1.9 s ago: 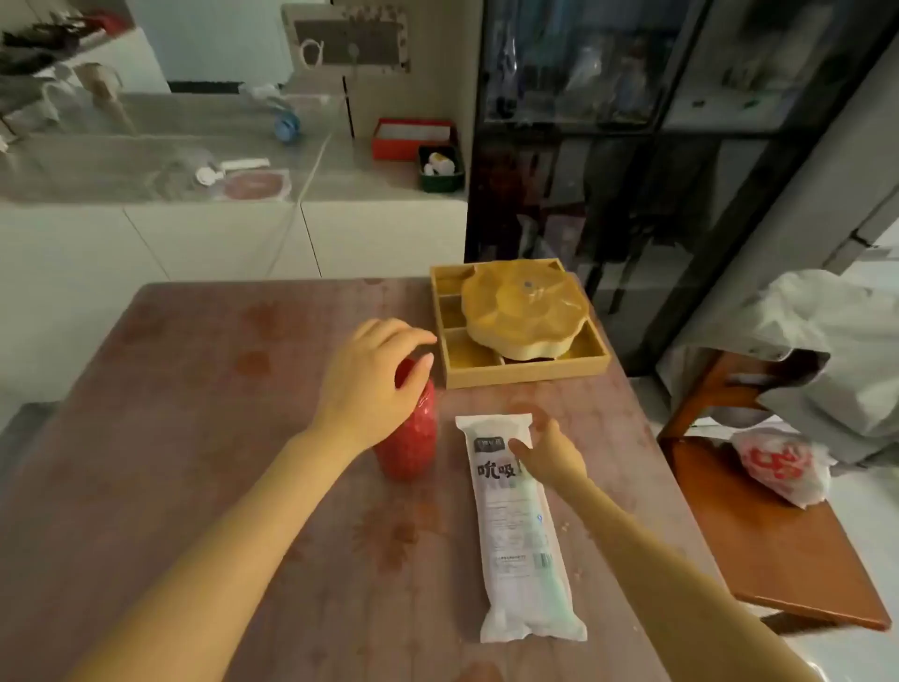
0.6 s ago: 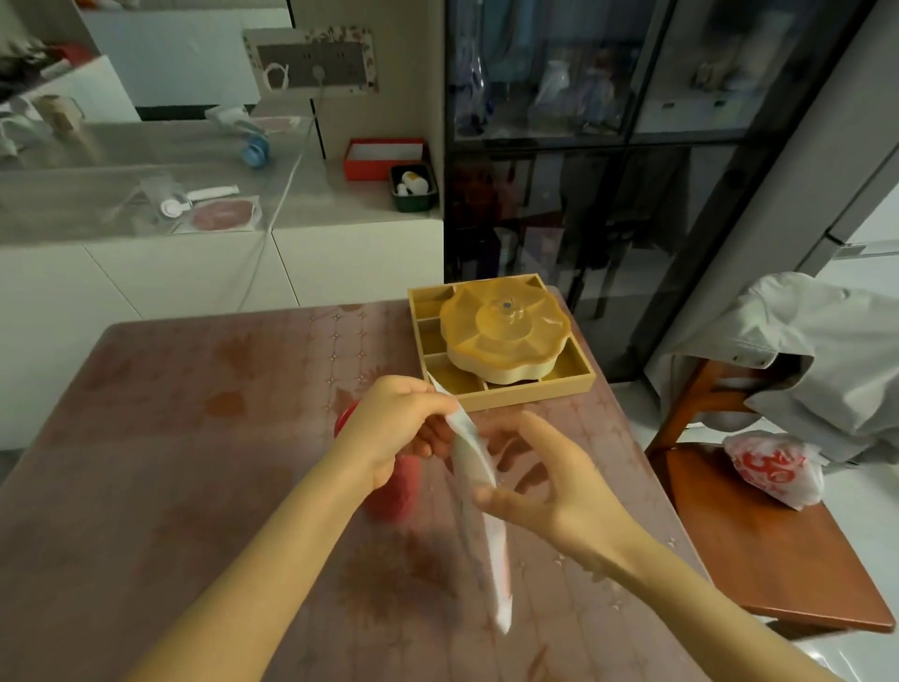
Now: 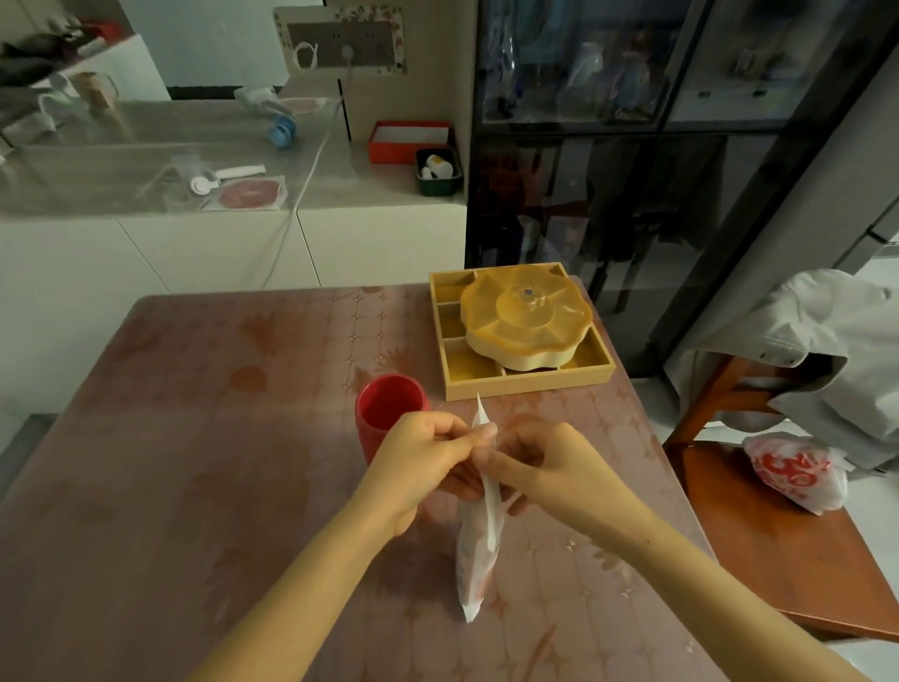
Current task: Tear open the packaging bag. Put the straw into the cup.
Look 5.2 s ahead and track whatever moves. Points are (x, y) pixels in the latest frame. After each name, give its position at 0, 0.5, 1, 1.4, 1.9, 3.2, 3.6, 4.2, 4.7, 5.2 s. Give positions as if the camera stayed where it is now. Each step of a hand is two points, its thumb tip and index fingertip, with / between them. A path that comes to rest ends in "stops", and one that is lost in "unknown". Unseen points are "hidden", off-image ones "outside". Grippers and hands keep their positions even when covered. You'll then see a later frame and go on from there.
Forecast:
white plastic straw bag: (479, 523) (471, 537) (502, 572) (500, 566) (519, 550) (146, 272) (39, 283) (115, 383) (176, 425) (160, 443)
bunch of pink, green and orange straws: hidden hidden hidden hidden hidden hidden (382, 381) (364, 335) (381, 324) (457, 278)
left hand: (495, 427)/(493, 452) (479, 459)/(483, 479) (505, 491)/(513, 514) (506, 499)/(513, 520) (497, 498)/(483, 501) (308, 366)/(430, 321) (214, 365)/(338, 314) (224, 401)/(309, 323) (284, 441)/(318, 338) (258, 440)/(265, 352)
right hand: (469, 448)/(480, 471) (479, 472)/(486, 490) (519, 500)/(528, 512) (516, 508)/(512, 530) (546, 466)/(551, 484) (456, 360)/(404, 386) (397, 351)/(337, 364) (395, 332)/(392, 353) (438, 280)/(390, 287) (561, 180)/(540, 222)

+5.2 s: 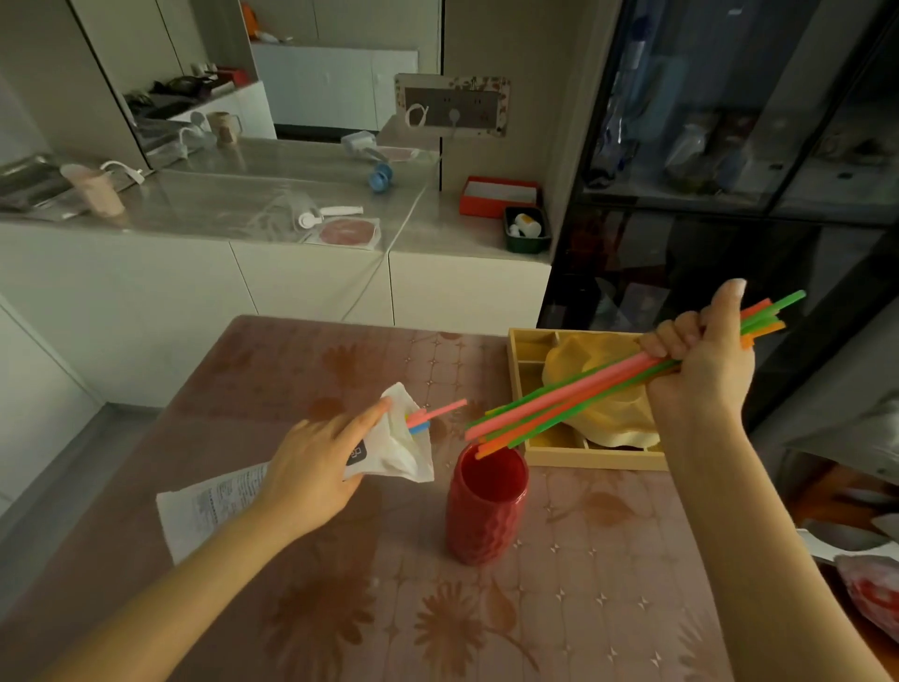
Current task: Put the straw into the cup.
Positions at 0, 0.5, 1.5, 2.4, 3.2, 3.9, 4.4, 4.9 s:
white plastic straw bag: (281, 481) (281, 485) (295, 465) (283, 216) (290, 412) (269, 460) (276, 456) (298, 239)
bunch of pink, green and orange straws: (625, 374) (535, 405) (504, 419) (493, 485) (493, 485) (493, 485) hidden hidden
bunch of green, yellow and pink straws: hidden hidden hidden (514, 378) (533, 390) (629, 383) (486, 470) hidden
left hand: (358, 487)/(382, 402) (359, 489)/(378, 403) (367, 476)/(394, 391) (410, 294)/(518, 307) (370, 421)/(457, 350) (334, 470)/(369, 377) (352, 480)/(389, 379) (405, 294)/(542, 315)
right hand: (729, 282)/(704, 322) (560, 302)/(564, 343) (494, 336)/(501, 371) (549, 331)/(498, 325) (509, 347)/(471, 342) (719, 263)/(687, 320) (489, 396)/(495, 364) (551, 325)/(486, 313)

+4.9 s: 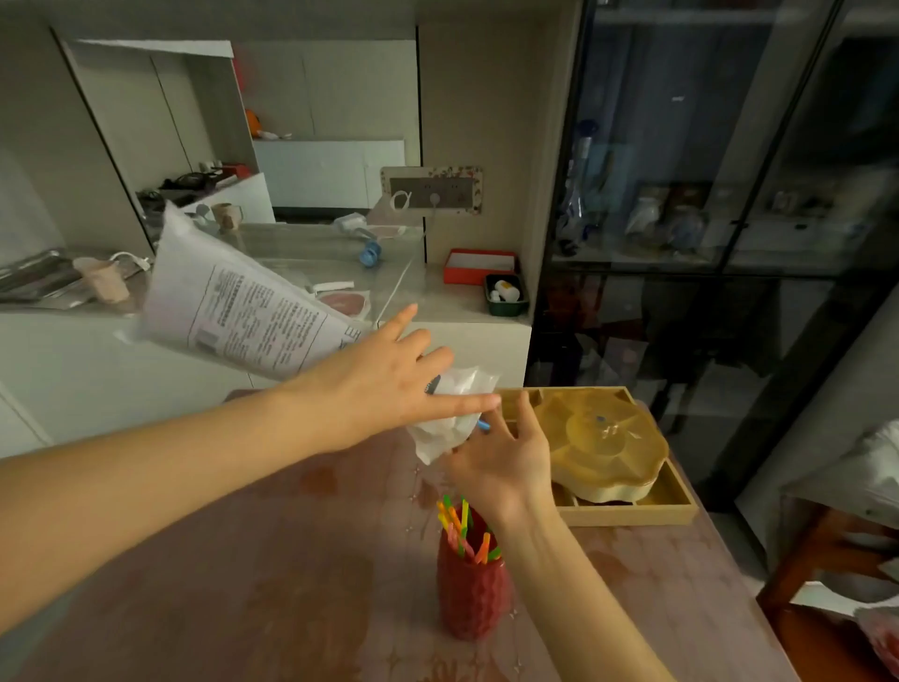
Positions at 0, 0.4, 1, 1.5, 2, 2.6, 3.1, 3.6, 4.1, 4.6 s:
white plastic straw bag: (288, 328) (310, 232) (274, 457) (312, 507) (364, 584) (341, 586) (303, 593) (326, 596) (338, 632) (330, 646)
bunch of multicolored straws: hidden (472, 422) (480, 428) (510, 418) (471, 369) (520, 362) (591, 402) (594, 401) (596, 450) (541, 454)
thick purple straw: hidden (494, 403) (466, 411) (483, 407) hidden hidden hidden hidden hidden hidden
left hand: (384, 368)/(502, 381) (422, 374)/(506, 378) (334, 466)/(440, 388) (384, 505)/(434, 412) (432, 494)/(380, 401) (422, 514)/(379, 420) (378, 519)/(344, 433) (395, 523)/(367, 441) (403, 551)/(378, 476) (461, 558)/(479, 475)
right hand: (517, 388)/(459, 380) (491, 395)/(447, 381) (514, 396)/(457, 400) (562, 348)/(520, 362) (485, 277)/(455, 310) (592, 216)/(571, 283) (696, 271)/(670, 322) (701, 277)/(664, 343) (652, 363)/(632, 405) (546, 346)/(548, 403)

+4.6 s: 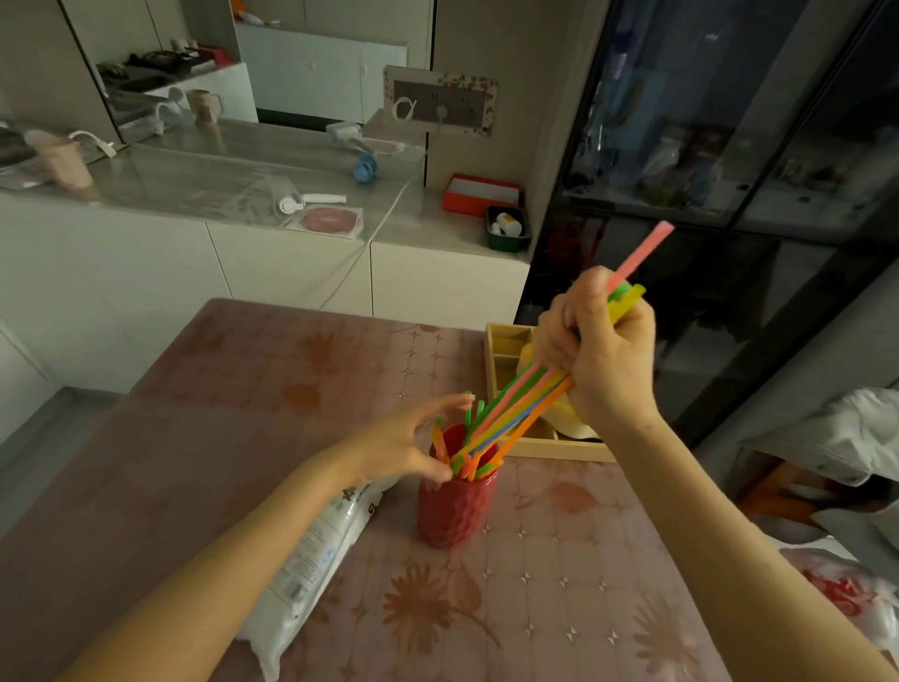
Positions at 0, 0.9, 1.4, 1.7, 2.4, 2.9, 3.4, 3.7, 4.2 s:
white plastic straw bag: (317, 555) (317, 555) (317, 555) (327, 543) (306, 332) (374, 118) (324, 309) (328, 346) (323, 384)
bunch of multicolored straws: (548, 377) (482, 410) (474, 444) hidden hidden hidden hidden hidden hidden
bunch of mostly orange and green straws: hidden hidden hidden hidden hidden (493, 363) (512, 350) (530, 360) (595, 343)
thick purple straw: hidden hidden hidden hidden hidden (503, 354) (520, 341) (532, 343) (611, 327)
left hand: (450, 473)/(475, 398) (484, 472)/(468, 381) (428, 444)/(405, 379) (398, 518)/(353, 452) (296, 353)/(405, 291) (404, 238)/(526, 281) (303, 329)/(411, 267) (322, 362)/(427, 289) (338, 408)/(384, 324)
right hand: (578, 257)/(572, 319) (460, 351)/(461, 371) (486, 339)/(478, 324) (480, 315)/(470, 320) (504, 312)/(474, 329) (516, 321)/(472, 314) (552, 321)/(492, 322) (520, 313)/(492, 306) (720, 267)/(683, 299)

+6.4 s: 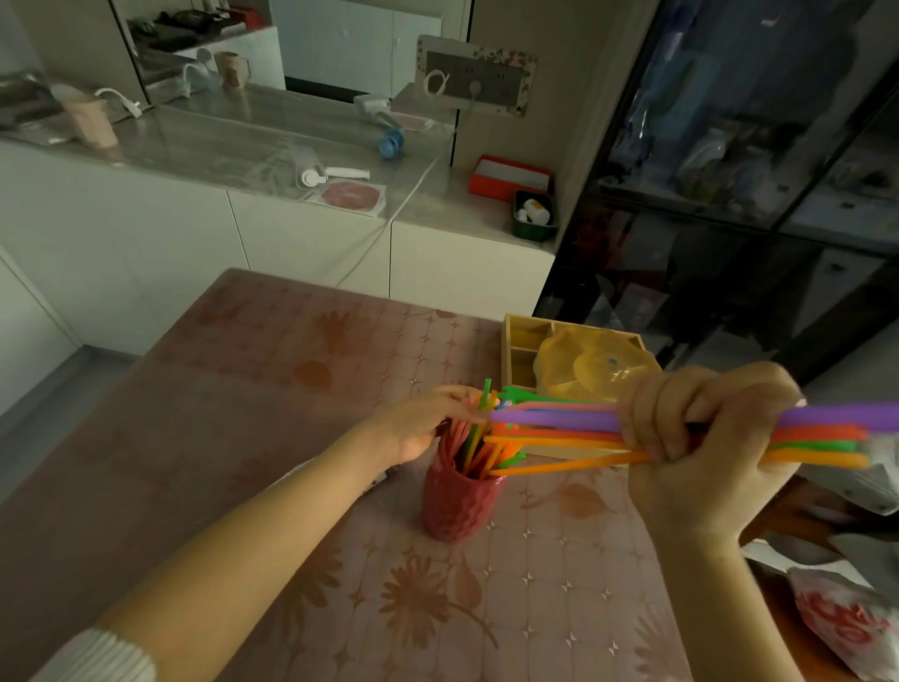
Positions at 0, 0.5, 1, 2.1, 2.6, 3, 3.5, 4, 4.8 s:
bunch of mostly orange and green straws: hidden (606, 413) (583, 347) (572, 317) (553, 352) (565, 348) (498, 405) (496, 431) hidden
thick purple straw: hidden (634, 386) (599, 318) (593, 284) (562, 336) (576, 327) (517, 325) (389, 406) (367, 513)
left hand: (500, 423)/(502, 411) (497, 405)/(512, 414) (487, 406)/(503, 417) (520, 426)/(527, 412) (507, 441)/(524, 398) (470, 431)/(480, 418) (461, 460)/(493, 409) (498, 459)/(505, 424) (381, 525)/(370, 509)

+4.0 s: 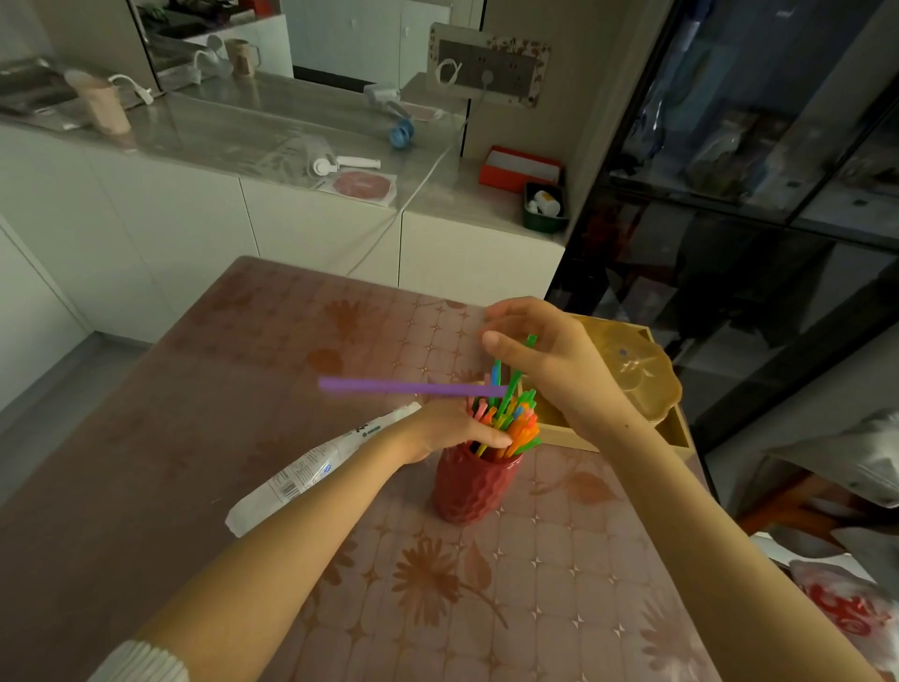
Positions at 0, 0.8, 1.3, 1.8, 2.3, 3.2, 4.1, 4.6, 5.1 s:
white plastic straw bag: (316, 464) (316, 464) (316, 464) (316, 464) (341, 462) (330, 341) (378, 189) (464, 215) outside
thick purple straw: (410, 387) (380, 495) (441, 377) (594, 298) (523, 365) hidden hidden hidden hidden
left hand: (513, 442)/(520, 409) (393, 508)/(383, 493) (447, 359)/(445, 346) (424, 391)/(410, 360) (381, 484)/(366, 411) (332, 376)/(342, 299) (387, 265)/(545, 228) (421, 221)/(543, 209) (452, 160)/(576, 244)
right hand: (483, 333)/(484, 311) (536, 320)/(515, 329) (509, 352)/(507, 332) (564, 309)/(567, 307) (506, 345)/(504, 339) (545, 313)/(508, 313) (505, 336)/(520, 283) (540, 321)/(541, 282) (538, 287)/(504, 272)

